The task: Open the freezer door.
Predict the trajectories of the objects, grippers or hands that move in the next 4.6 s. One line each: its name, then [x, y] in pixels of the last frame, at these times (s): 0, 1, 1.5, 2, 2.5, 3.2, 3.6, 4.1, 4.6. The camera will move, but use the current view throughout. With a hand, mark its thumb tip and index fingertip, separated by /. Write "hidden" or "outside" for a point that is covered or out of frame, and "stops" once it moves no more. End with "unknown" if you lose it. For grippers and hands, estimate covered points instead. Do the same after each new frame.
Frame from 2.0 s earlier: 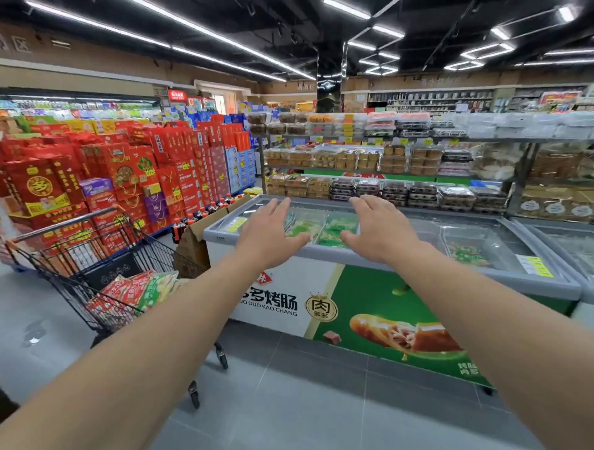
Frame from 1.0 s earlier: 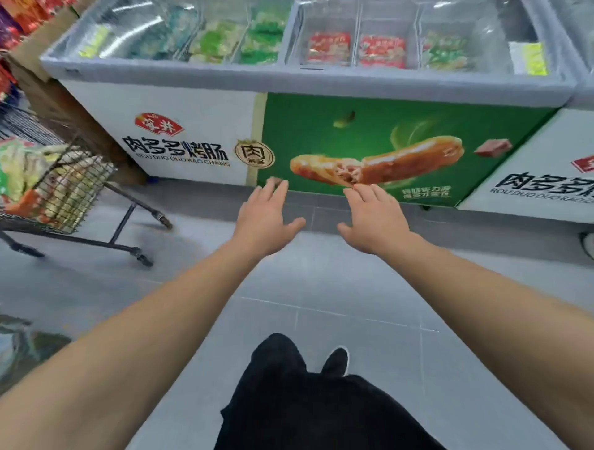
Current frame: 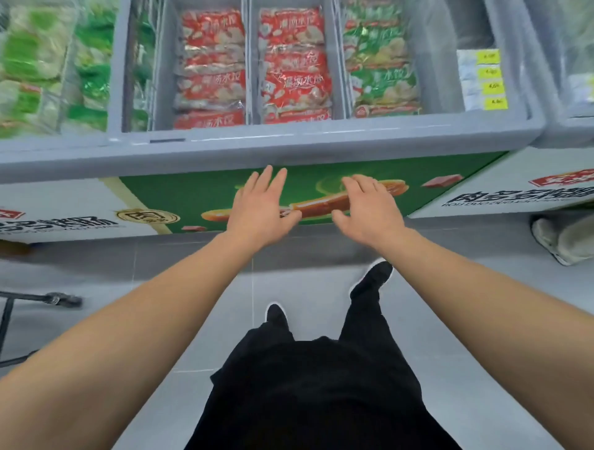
sliding glass freezer door: [325, 58] [325, 58] [378, 33] [390, 27] [350, 28] [235, 39] [162, 42] [76, 38] outside
left hand: [297, 209]/[279, 166] [446, 98]/[435, 67] [511, 52]/[511, 32] [519, 42]/[514, 42] [467, 50]/[461, 45] [337, 51]/[337, 47] [272, 53]/[275, 50] [199, 47]/[205, 49] [137, 57]/[145, 52]
right hand: [335, 209]/[346, 177] [489, 97]/[505, 77] [508, 97]/[524, 70] [512, 91]/[520, 73] [475, 104]/[470, 74] [344, 121]/[340, 83] [287, 123]/[273, 86] [225, 122]/[202, 92] [156, 129]/[138, 94]

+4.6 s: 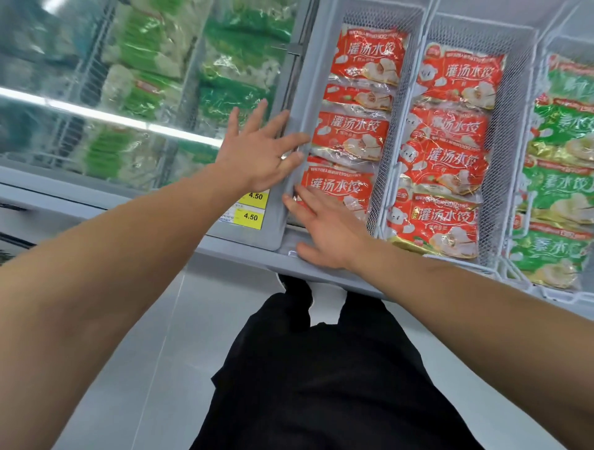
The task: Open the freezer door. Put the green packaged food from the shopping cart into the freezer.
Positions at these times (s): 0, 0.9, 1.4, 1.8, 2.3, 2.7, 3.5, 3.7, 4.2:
sliding glass freezer door: [153, 93] [127, 122] [127, 122] [127, 122] [127, 122] hidden hidden hidden hidden
black wire shopping cart: outside outside outside outside outside outside outside outside [45, 354]
left hand: [302, 153]/[306, 134] [252, 195]/[238, 167] [87, 370]/[53, 353] outside outside outside outside outside [80, 415]/[88, 408]
right hand: [297, 243]/[286, 191] [300, 236]/[291, 194] [160, 333]/[131, 295] outside outside outside outside [10, 329]/[21, 325] [101, 348]/[109, 344]

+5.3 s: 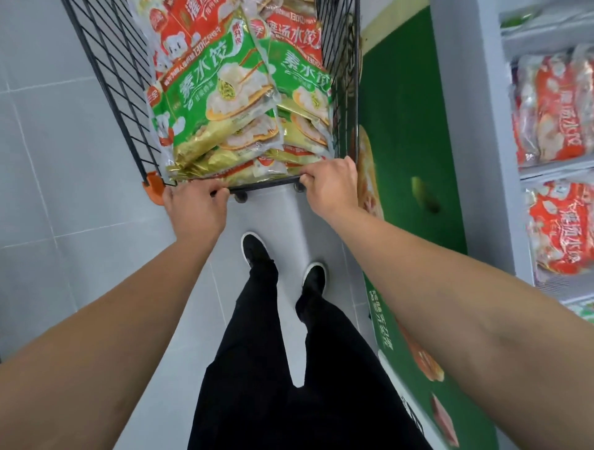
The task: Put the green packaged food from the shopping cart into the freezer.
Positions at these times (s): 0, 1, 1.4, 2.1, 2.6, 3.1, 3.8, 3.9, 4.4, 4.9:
black wire shopping cart: [232, 88] [250, 158] [260, 157] [211, 74] stops
green dumpling bag: [212, 91] [212, 91] [212, 91] [280, 196] [296, 210] [432, 225] outside outside [562, 384] [576, 396]
left hand: [220, 186]/[223, 186] [255, 276]/[255, 272] [265, 293]/[266, 288] [226, 221]/[214, 210] [223, 214]/[230, 224] [356, 194]/[370, 221] outside outside [561, 346]/[580, 356] outside/[591, 355]
right hand: [306, 169]/[299, 171] [338, 262]/[326, 259] [343, 276]/[331, 268] [334, 203]/[330, 215] [361, 206]/[350, 214] [558, 254]/[529, 259] outside outside [565, 424]/[554, 410] [582, 425]/[567, 415]

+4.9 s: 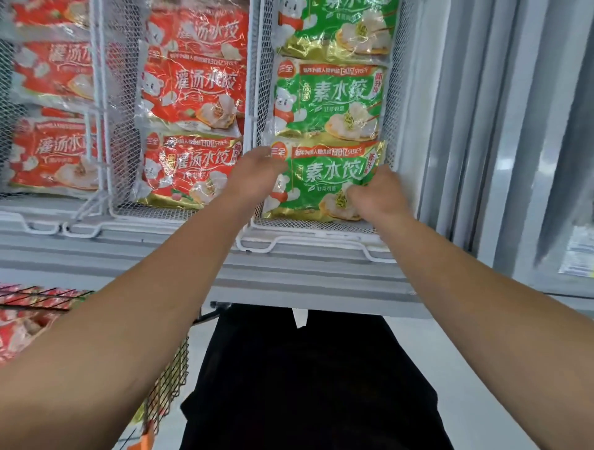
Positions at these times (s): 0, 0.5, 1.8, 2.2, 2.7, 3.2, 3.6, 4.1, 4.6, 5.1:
green dumpling bag: [322, 179] [308, 177] stops
green dumpling bag: [105, 407] [105, 407] [97, 387] [118, 347] [59, 374] [82, 272] [216, 167] [324, 113] [334, 105] [337, 93]
left hand: [285, 162]/[280, 150] [93, 254]/[91, 247] [70, 437]/[76, 427] [95, 413]/[97, 404] outside outside [112, 213]/[111, 233] [253, 87]/[254, 105] [288, 82]/[283, 82] [221, 156]/[217, 146]
right hand: [347, 190]/[360, 177] [154, 221]/[151, 205] [71, 362]/[81, 367] [90, 322]/[97, 324] [33, 351]/[39, 358] [107, 243]/[112, 260] [286, 136]/[283, 153] [391, 93]/[384, 93] [372, 107]/[379, 96] [285, 136]/[282, 119]

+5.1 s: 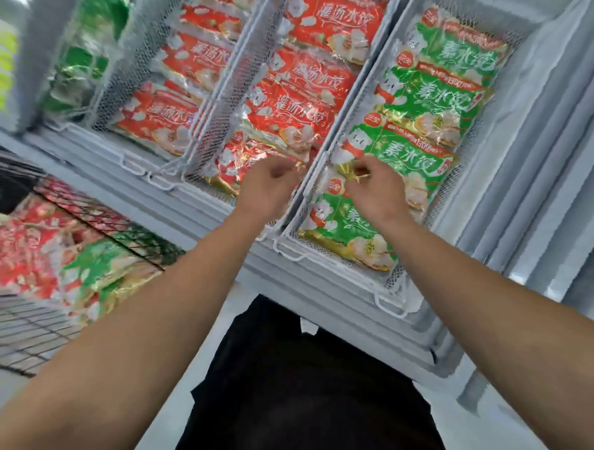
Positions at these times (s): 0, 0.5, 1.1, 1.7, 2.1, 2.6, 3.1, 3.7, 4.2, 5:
green dumpling bag: [97, 269] [97, 269] [97, 269] [86, 270] [96, 294] [92, 301] [68, 316] [159, 238] [307, 163] [431, 87]
left hand: [296, 173]/[294, 165] [93, 304]/[94, 299] [27, 362]/[32, 357] [45, 315]/[53, 316] [65, 332]/[68, 333] [64, 343]/[65, 341] [17, 357]/[20, 354] [72, 273]/[80, 272] [246, 150]/[240, 148] [397, 67]/[404, 62]
right hand: [349, 179]/[351, 165] [137, 271]/[131, 256] [74, 313]/[73, 299] [88, 290]/[91, 291] [73, 309]/[85, 305] [86, 269]/[87, 279] [64, 289]/[56, 296] [216, 213]/[202, 224] [391, 156]/[378, 171] [472, 101]/[465, 106]

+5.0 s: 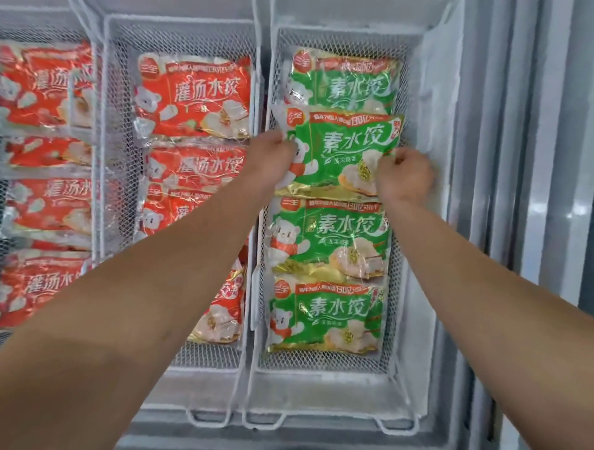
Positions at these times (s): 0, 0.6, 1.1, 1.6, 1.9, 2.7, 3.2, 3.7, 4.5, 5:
green dumpling bag: outside outside outside outside outside outside outside outside outside [326, 255]
left hand: [293, 149]/[297, 147] [268, 242]/[250, 215] outside outside outside outside outside outside outside [235, 260]/[231, 275]
right hand: [390, 157]/[384, 159] [336, 236]/[347, 202] outside outside outside outside outside outside outside [410, 244]/[403, 249]

